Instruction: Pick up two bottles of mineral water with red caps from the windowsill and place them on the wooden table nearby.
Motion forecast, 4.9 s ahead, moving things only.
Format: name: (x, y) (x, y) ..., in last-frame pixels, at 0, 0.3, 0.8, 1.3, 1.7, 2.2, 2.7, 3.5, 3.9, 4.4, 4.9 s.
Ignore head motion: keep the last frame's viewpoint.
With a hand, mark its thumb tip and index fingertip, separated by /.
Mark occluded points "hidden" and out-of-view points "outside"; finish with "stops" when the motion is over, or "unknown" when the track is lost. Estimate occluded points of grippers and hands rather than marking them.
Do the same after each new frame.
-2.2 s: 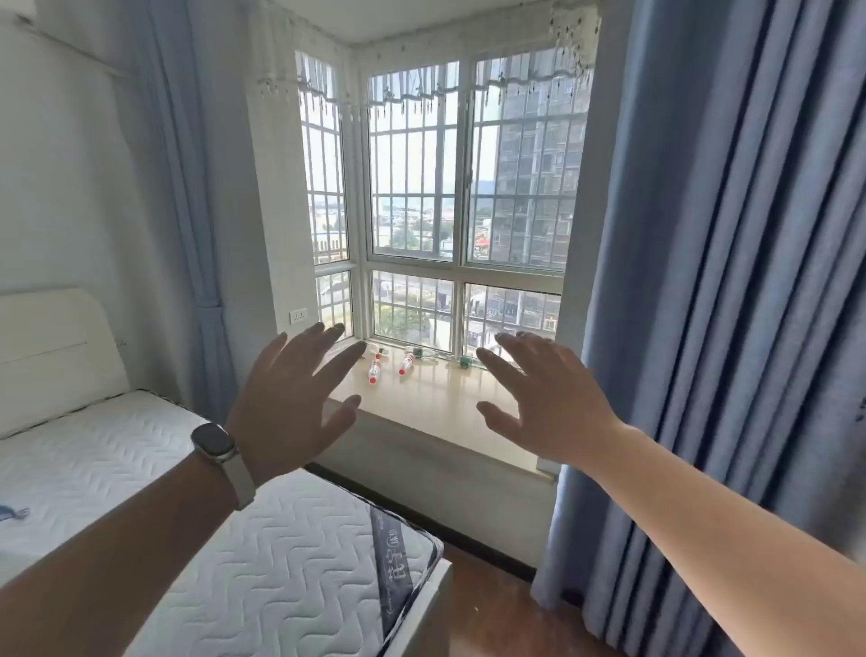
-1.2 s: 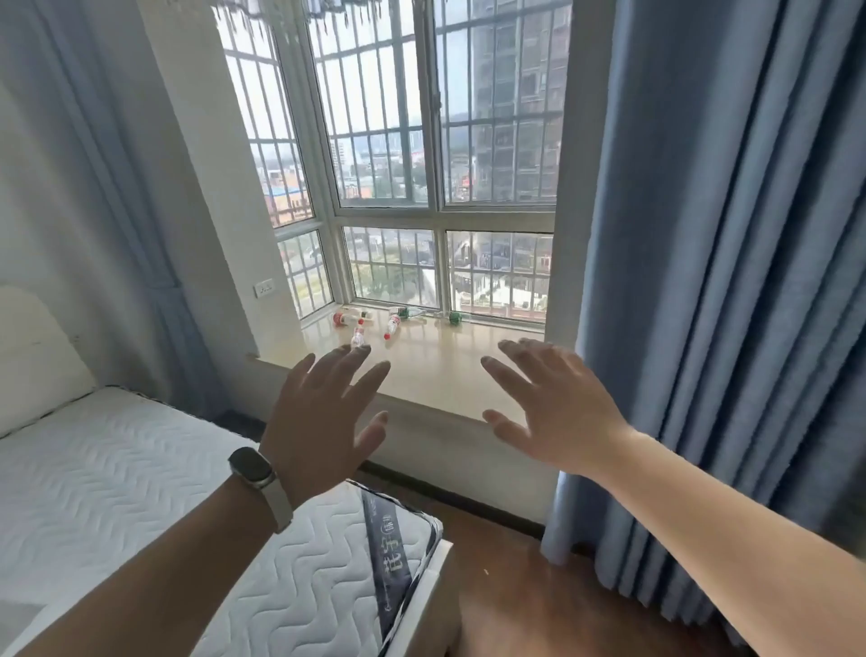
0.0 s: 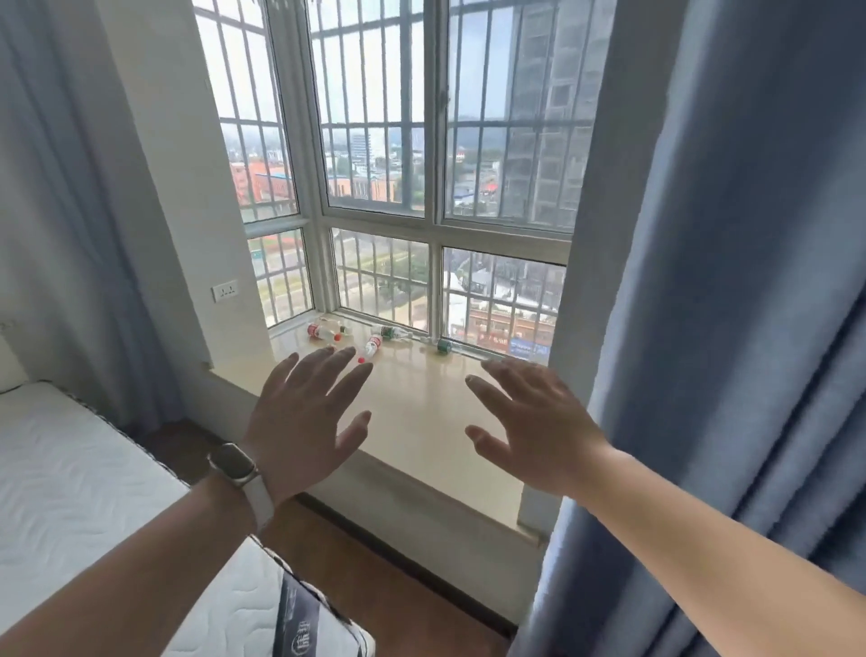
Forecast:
left hand: (364, 414)/(360, 369) (325, 378)/(324, 347) (336, 352)/(333, 330) (367, 309)/(359, 293) (355, 304)/(345, 291) (298, 300)/(290, 289) (260, 291)/(255, 283) (279, 283)/(278, 277) (302, 287)/(305, 282) (317, 315)/(320, 315) (325, 352)/(330, 356)
right hand: (475, 429)/(480, 388) (421, 366)/(432, 337) (414, 340)/(421, 319) (420, 305)/(421, 290) (404, 293)/(403, 280) (349, 290)/(347, 281) (316, 282)/(320, 276) (322, 281)/(326, 278) (338, 283)/(343, 283) (356, 314)/(362, 312) (371, 346)/(372, 341)

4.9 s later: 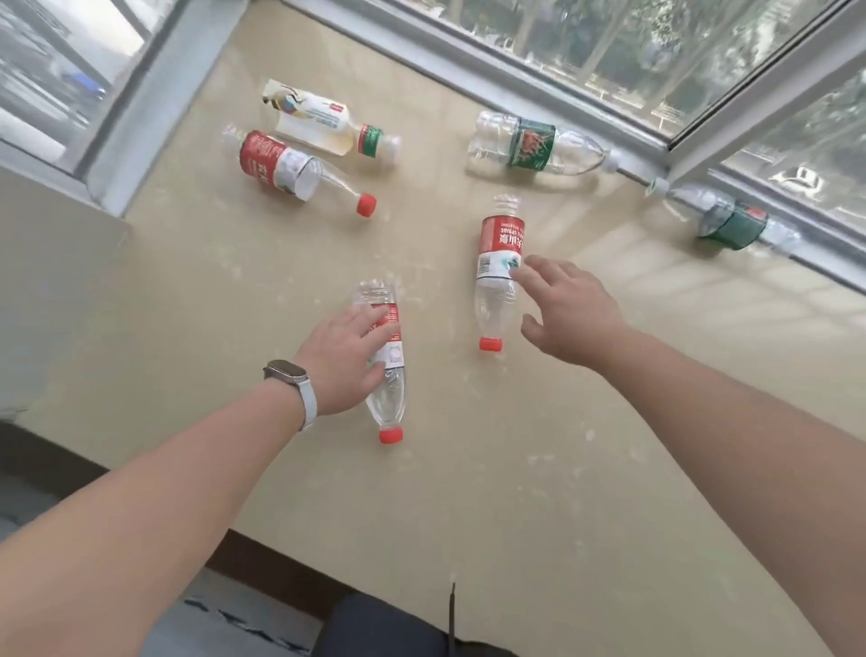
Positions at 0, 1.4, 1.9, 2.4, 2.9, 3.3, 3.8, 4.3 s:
red-capped mineral water bottle: (384, 359) (410, 376) (440, 370) (526, 495) outside outside hidden hidden
red-capped mineral water bottle: (498, 271) (537, 314) (637, 341) outside hidden hidden hidden hidden
left hand: (376, 368)/(385, 342) (401, 393)/(404, 358) (447, 431)/(427, 373) (582, 620)/(549, 544) outside unknown
right hand: (529, 319)/(519, 272) (549, 346)/(564, 302) (634, 398)/(677, 329) outside outside unknown

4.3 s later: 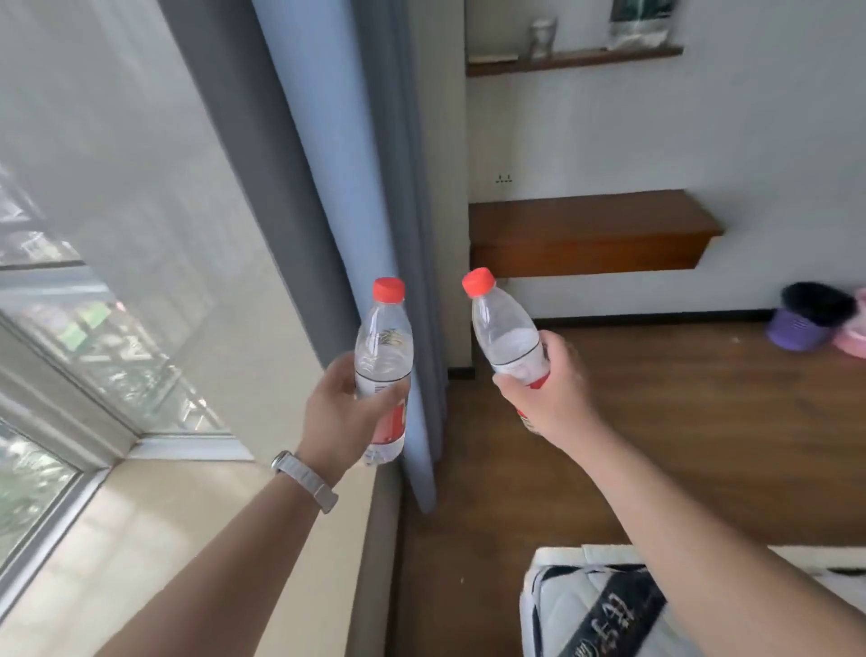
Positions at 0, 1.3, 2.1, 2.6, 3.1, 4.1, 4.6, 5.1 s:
red-capped mineral water bottle: (384, 373) (478, 216) (571, 173) (569, 172) (544, 160) (535, 173) (530, 180) (529, 184)
red-capped mineral water bottle: (514, 350) (568, 224) (648, 182) (643, 183) (609, 160) (577, 168) (560, 180) (559, 184)
left hand: (404, 385)/(382, 363) (486, 211)/(475, 199) (586, 167)/(571, 158) (584, 165)/(571, 158) (556, 152)/(543, 148) (547, 164)/(536, 164) (542, 174)/(530, 171) (541, 180)/(528, 175)
right hand: (499, 378)/(524, 345) (544, 229)/(571, 213) (634, 181)/(658, 167) (631, 181)/(651, 170) (596, 159)/(612, 150) (570, 162)/(579, 160) (558, 177)/(563, 174) (556, 181)/(562, 174)

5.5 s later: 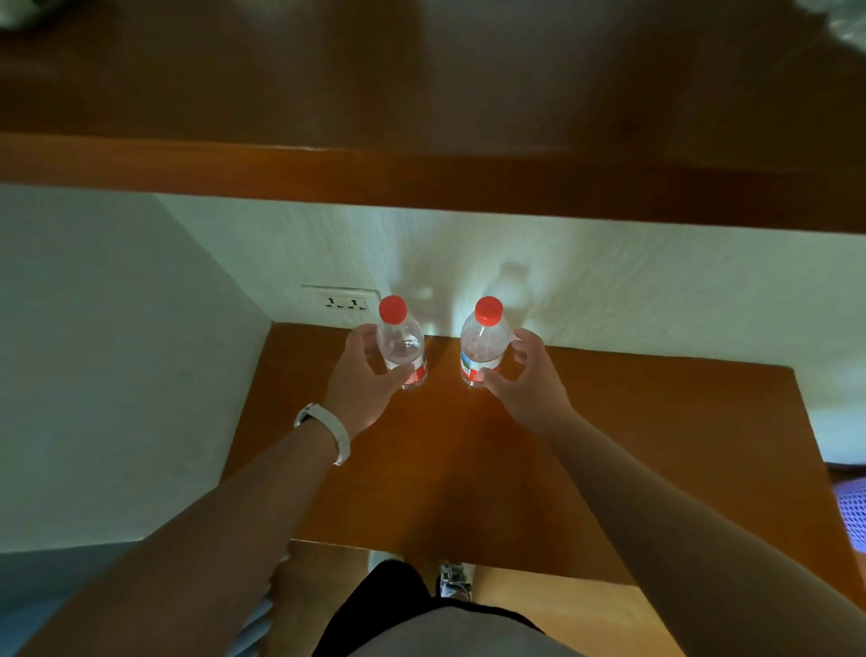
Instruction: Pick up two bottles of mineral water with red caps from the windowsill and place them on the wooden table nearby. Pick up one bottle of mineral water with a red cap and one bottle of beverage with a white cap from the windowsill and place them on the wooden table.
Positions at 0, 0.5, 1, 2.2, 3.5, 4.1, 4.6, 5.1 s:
left hand: (415, 368)/(387, 332) (376, 400)/(362, 354) outside/(117, 640) unknown
right hand: (478, 372)/(513, 329) (464, 393)/(470, 351) outside/(223, 564) unknown

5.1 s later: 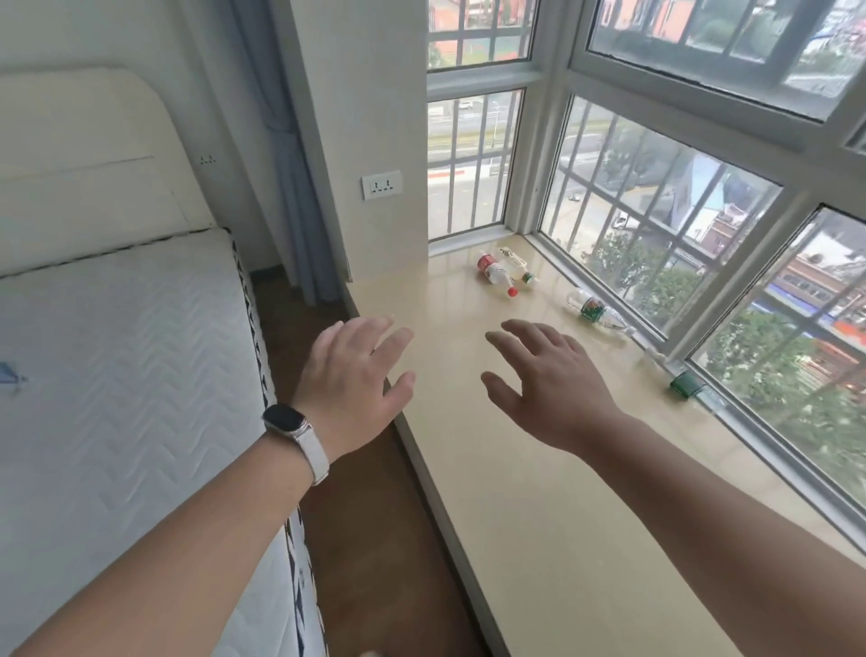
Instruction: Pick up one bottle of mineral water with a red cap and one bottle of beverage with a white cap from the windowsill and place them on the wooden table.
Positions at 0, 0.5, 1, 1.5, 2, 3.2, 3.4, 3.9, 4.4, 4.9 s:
left hand: (405, 373)/(400, 339) (320, 269)/(323, 252) (292, 219)/(298, 205) (334, 197)/(338, 185) (399, 167)/(405, 159) (484, 210)/(492, 212) (492, 234)/(502, 236) (508, 267)/(522, 263) (503, 268)/(519, 260) (496, 262)/(508, 250)
right hand: (489, 378)/(494, 344) (378, 275)/(394, 259) (344, 220)/(362, 208) (379, 197)/(393, 191) (429, 188)/(441, 187) (495, 224)/(508, 234) (499, 248)/(510, 259) (502, 288)/(519, 289) (495, 281)/(511, 283) (508, 264)/(517, 269)

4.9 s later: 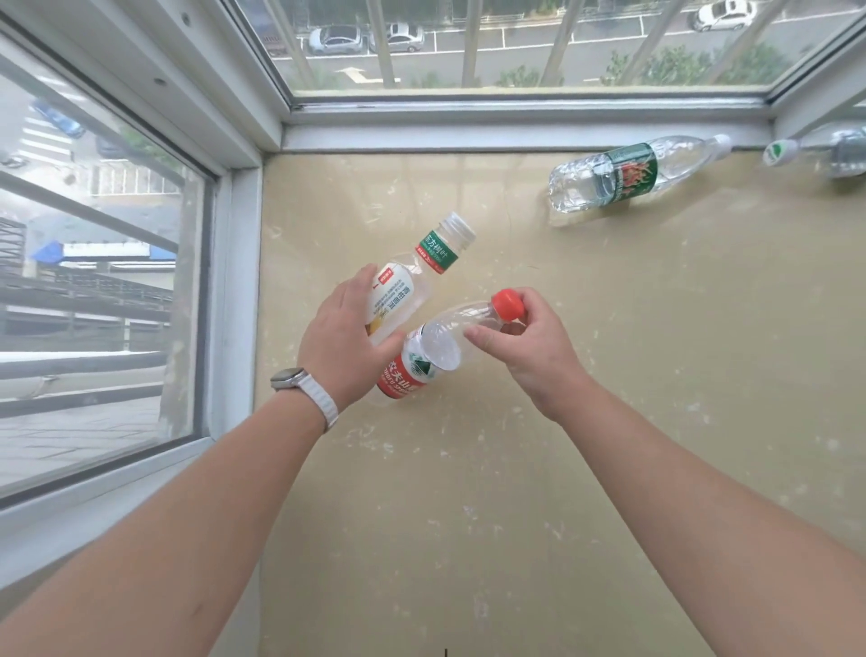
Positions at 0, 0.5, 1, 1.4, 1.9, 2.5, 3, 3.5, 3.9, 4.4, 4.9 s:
red-capped mineral water bottle: (441, 347) (440, 381) (491, 392) (629, 491) hidden hidden hidden hidden hidden hidden hidden
white-capped beverage bottle: (403, 286) (399, 309) (396, 317) (437, 328) hidden hidden hidden hidden hidden hidden hidden
left hand: (402, 329)/(370, 266) (412, 350)/(367, 297) (411, 363)/(362, 305) (465, 401)/(371, 288) unknown
right hand: (465, 332)/(489, 313) (437, 333)/(463, 309) (485, 336)/(504, 317) (615, 375)/(632, 329) unknown

